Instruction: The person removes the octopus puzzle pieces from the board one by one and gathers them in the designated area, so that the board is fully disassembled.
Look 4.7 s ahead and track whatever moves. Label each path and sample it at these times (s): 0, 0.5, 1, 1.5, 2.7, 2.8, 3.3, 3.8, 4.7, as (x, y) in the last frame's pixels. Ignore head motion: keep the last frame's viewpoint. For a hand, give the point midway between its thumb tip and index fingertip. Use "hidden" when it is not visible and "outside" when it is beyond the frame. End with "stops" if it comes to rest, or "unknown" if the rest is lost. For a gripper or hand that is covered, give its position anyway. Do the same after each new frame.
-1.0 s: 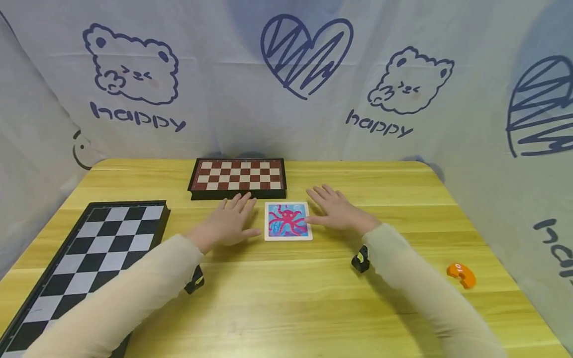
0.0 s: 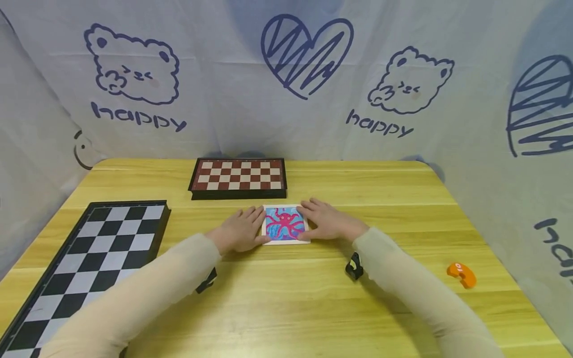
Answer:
wooden puzzle board: (286, 225) (272, 239) stops
light blue corner puzzle piece: (272, 213) (259, 227) (255, 229) (255, 229) (255, 227) (256, 226) (291, 213) (316, 209) (317, 210)
blue and pink edge puzzle piece: (285, 212) (272, 225) (269, 227) hidden hidden hidden (268, 228) stops
light blue corner puzzle piece: (295, 213) (283, 226) hidden hidden hidden hidden (281, 228) stops
blue puzzle piece with pink tentacle: (272, 224) (258, 239) stops
pink octopus body puzzle piece: (286, 223) (272, 237) (269, 239) stops
pink-striped blue puzzle piece: (298, 224) (286, 238) stops
right hand: (294, 219) (282, 232) (275, 230) (260, 225) (257, 222) (258, 220) (291, 207) (313, 203) (312, 200)

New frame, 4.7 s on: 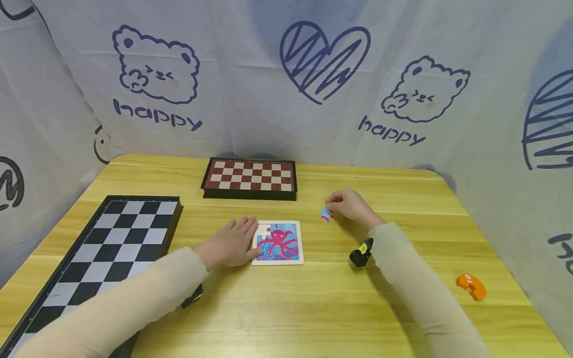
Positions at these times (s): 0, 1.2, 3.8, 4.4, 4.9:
blue and pink edge puzzle piece: (278, 229) (277, 230) (356, 216) stops
right hand: (322, 204) (268, 231) (352, 210) (351, 210) (347, 205)

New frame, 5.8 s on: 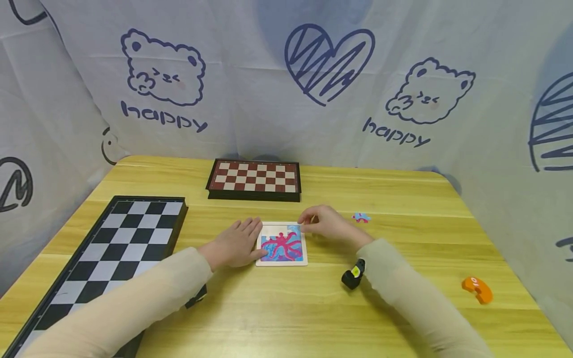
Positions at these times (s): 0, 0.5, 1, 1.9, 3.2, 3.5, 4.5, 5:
light blue corner puzzle piece: (294, 231) (295, 231) (296, 230) (302, 221) (394, 218) stops
right hand: (297, 224) (288, 234) (288, 233) (302, 215) (388, 210) (387, 212) (381, 203) (344, 198)

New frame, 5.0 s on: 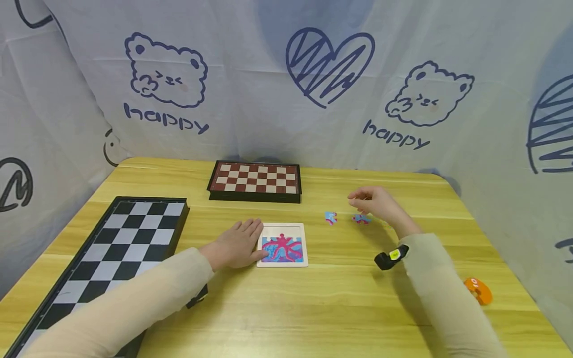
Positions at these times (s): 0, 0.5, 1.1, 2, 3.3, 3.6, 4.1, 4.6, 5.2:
blue puzzle piece with pink tentacle: (269, 244) (269, 244) (269, 244) (270, 241) (316, 237) (331, 240) (336, 242) stops
right hand: (344, 199) (307, 210) (276, 234) (271, 239) (315, 230) (327, 232) (332, 234) (330, 233) (299, 235)

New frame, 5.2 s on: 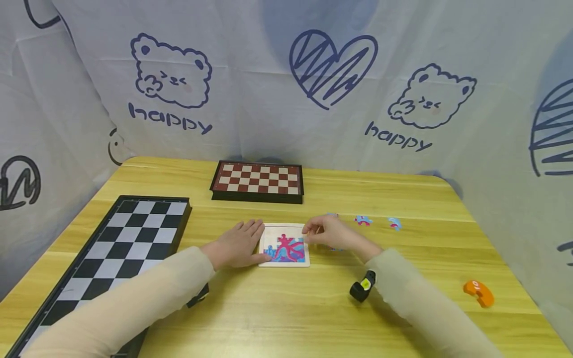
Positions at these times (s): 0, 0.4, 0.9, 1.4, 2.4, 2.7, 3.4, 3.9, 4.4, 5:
pink octopus body puzzle piece: (285, 243) (285, 243) (285, 243) (285, 240) (289, 238) (308, 235) (362, 241) (370, 242) stops
right hand: (301, 235) (285, 238) (282, 240) (284, 236) (289, 228) (308, 225) (358, 231) (365, 232) (364, 231) (329, 224)

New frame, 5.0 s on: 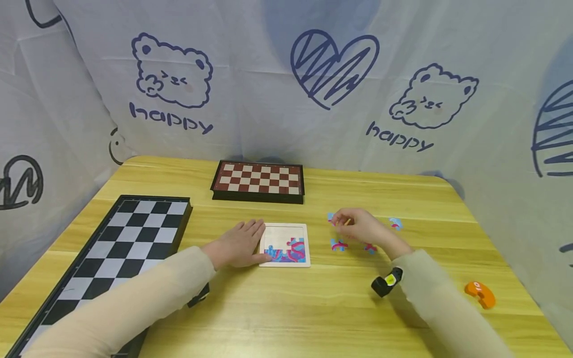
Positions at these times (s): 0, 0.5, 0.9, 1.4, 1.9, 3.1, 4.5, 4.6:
pink-striped blue puzzle piece: (297, 244) (297, 244) (297, 244) (297, 242) (298, 243) (374, 232) (402, 246) (402, 246)
right hand: (330, 225) (300, 235) (294, 239) (294, 239) (297, 243) (370, 226) (389, 227) (383, 223)

